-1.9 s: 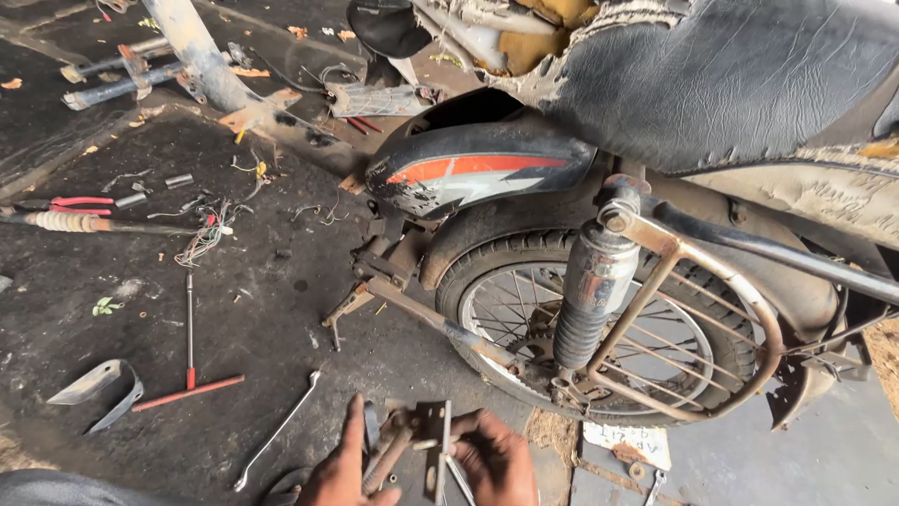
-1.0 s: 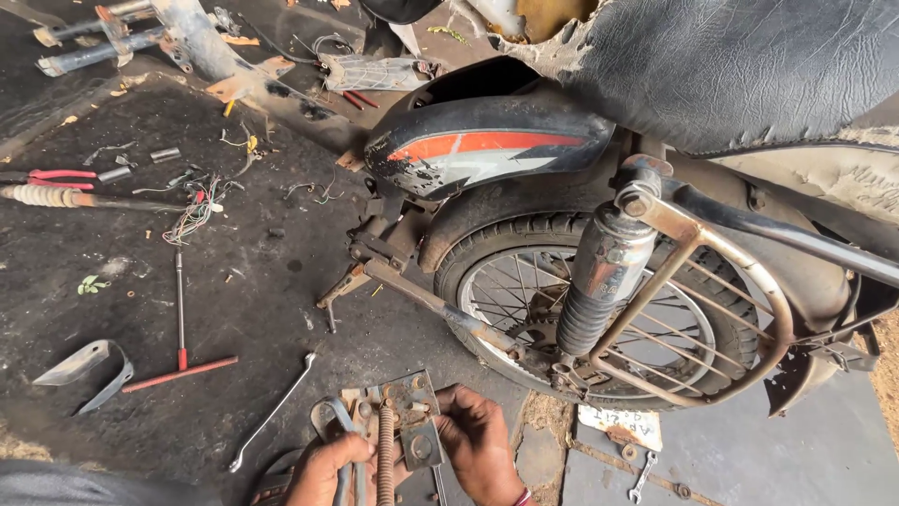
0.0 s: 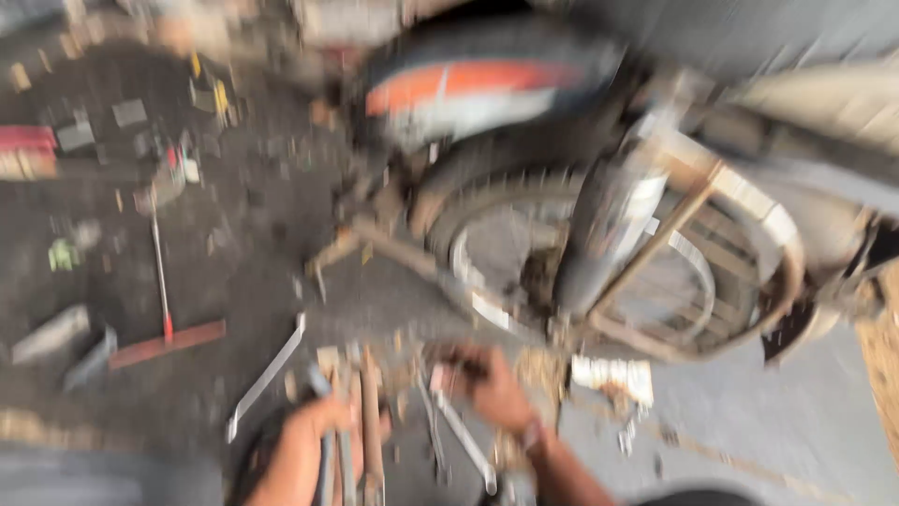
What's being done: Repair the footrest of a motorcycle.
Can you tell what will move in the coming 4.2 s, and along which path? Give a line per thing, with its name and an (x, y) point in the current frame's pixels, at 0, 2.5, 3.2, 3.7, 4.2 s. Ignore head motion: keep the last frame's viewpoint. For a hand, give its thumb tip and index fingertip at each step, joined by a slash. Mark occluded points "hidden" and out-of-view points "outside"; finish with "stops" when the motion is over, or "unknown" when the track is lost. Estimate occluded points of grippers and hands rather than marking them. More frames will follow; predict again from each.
metal footrest bracket with spring: (358, 415) (405, 392) stops
right hand: (439, 373)/(437, 352) (442, 398)/(452, 382) (442, 395)/(468, 398) (434, 396)/(467, 399) (442, 395)/(468, 399)

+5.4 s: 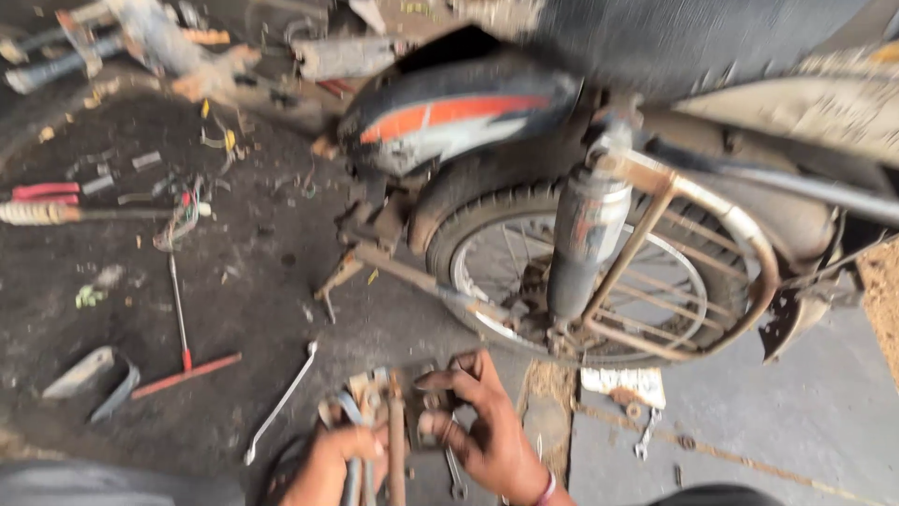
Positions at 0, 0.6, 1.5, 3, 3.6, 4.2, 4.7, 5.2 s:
left hand: (362, 428)/(386, 421) (358, 437)/(404, 386) (359, 432)/(396, 387) (351, 433)/(379, 386) (358, 425)/(381, 388) (366, 432)/(400, 396) (371, 433)/(396, 397) (368, 429)/(391, 409)
right hand: (421, 425)/(430, 386) (423, 415)/(421, 390) (433, 415)/(422, 371) (469, 374)/(468, 350) (419, 407)/(422, 382) (397, 409)/(406, 383) stops

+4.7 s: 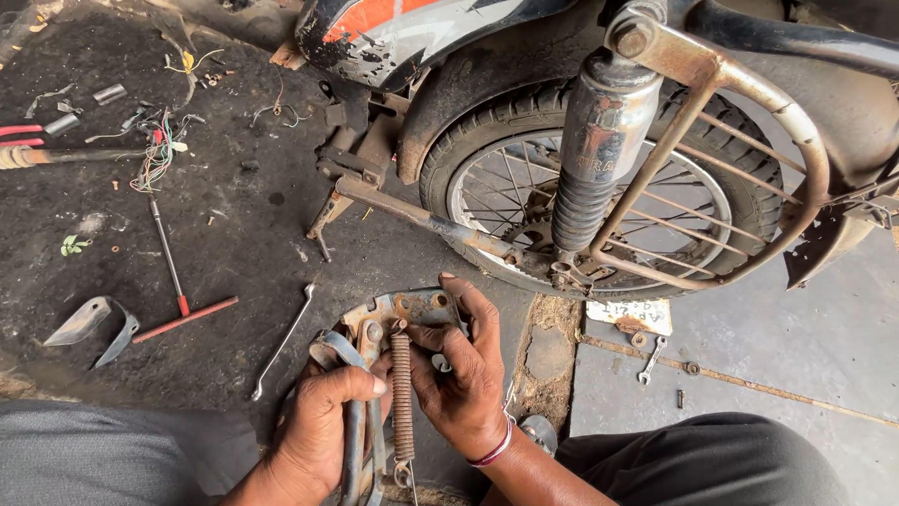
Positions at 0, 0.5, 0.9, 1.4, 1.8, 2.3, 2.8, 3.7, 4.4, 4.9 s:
metal footrest bracket with spring: (388, 368) (385, 368) (386, 366) (383, 368) (384, 369) (382, 370) (382, 369) (378, 349) (412, 350) (432, 381)
left hand: (371, 380)/(398, 340) (369, 375)/(394, 352) (374, 376)/(394, 341) (366, 376)/(378, 364) (366, 379)/(386, 368) (365, 375)/(397, 349) (365, 379)/(391, 354) (370, 398)/(399, 368) unknown
right hand: (406, 353)/(415, 329) (404, 354)/(410, 325) (401, 356)/(413, 330) (401, 360)/(406, 324) (406, 354)/(419, 332) (397, 363)/(410, 325) (403, 360)/(413, 326) (408, 350)/(481, 297) (501, 367)/(483, 355) (527, 417)/(509, 385)

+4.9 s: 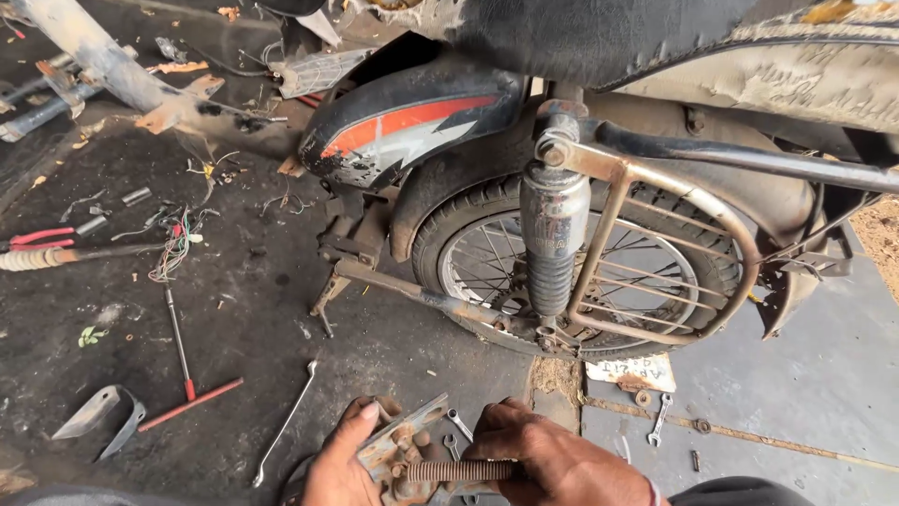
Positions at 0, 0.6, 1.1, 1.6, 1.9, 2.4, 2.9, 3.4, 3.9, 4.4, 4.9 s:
metal footrest bracket with spring: (414, 457) (395, 470) (391, 481) (394, 489) (396, 488) (395, 491) (399, 496) (397, 494) (398, 495) (418, 469) (428, 451)
left hand: (370, 409)/(392, 408) (374, 417)/(386, 426) (376, 410)/(385, 421) (375, 415)/(388, 428) (376, 420)/(383, 428) (382, 420)/(390, 437) (392, 427)/(394, 442) (391, 423)/(391, 439) (388, 414)/(389, 437) (403, 429)/(405, 407) (403, 467)/(412, 375)
right hand: (500, 489)/(481, 458) (400, 489)/(424, 444) (408, 492)/(420, 444) (407, 487)/(405, 483) (410, 486)/(414, 479) (410, 488)/(414, 475) (409, 491)/(420, 463) (411, 484)/(432, 456) (409, 491)/(411, 479) (431, 457)/(440, 444) (438, 455)/(437, 450)

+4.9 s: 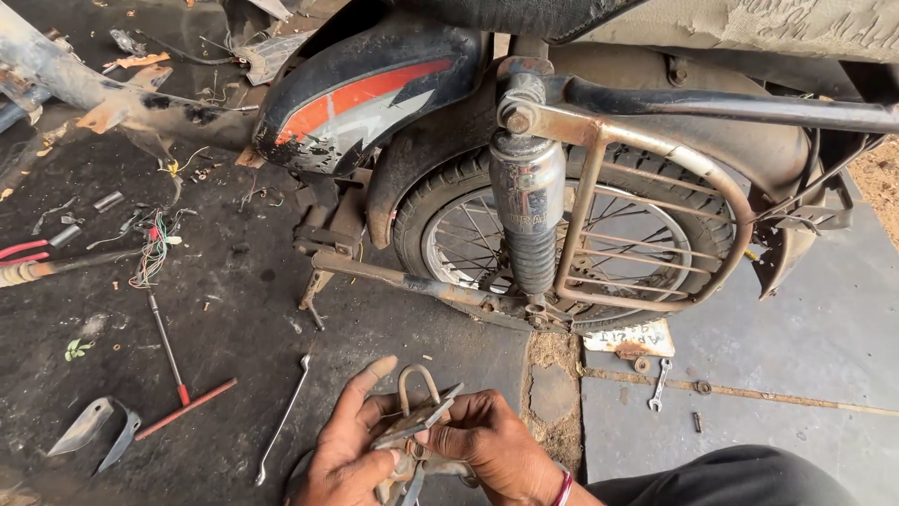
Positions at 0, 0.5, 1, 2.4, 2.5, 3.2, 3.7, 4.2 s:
left hand: (386, 457)/(392, 362) (381, 461)/(402, 394) (379, 461)/(399, 397) (384, 473)/(388, 367) (383, 470)/(391, 371) (382, 471)/(401, 397) (386, 476)/(407, 404) (379, 480)/(404, 405)
right hand: (422, 441)/(422, 436) (418, 438)/(413, 443) (418, 433)/(413, 441) (426, 431)/(420, 439) (427, 429)/(420, 439) (432, 435)/(447, 430) (436, 441)/(438, 426) (438, 437)/(447, 427)

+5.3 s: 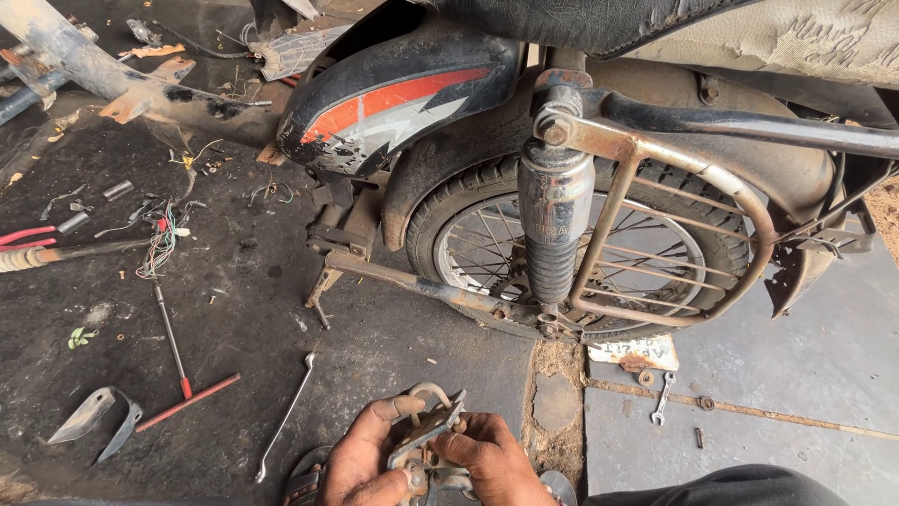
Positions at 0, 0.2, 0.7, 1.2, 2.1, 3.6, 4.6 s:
left hand: (392, 475)/(417, 404) (392, 475)/(417, 405) (393, 475)/(416, 405) (390, 474)/(415, 406) (392, 479)/(416, 405) (392, 473)/(415, 408) (391, 470)/(404, 388)
right hand: (444, 437)/(448, 428) (441, 438)/(439, 433) (446, 442)/(453, 426) (443, 440)/(454, 426) (443, 434)/(443, 432) (443, 436)/(443, 430) (431, 437)/(427, 437)

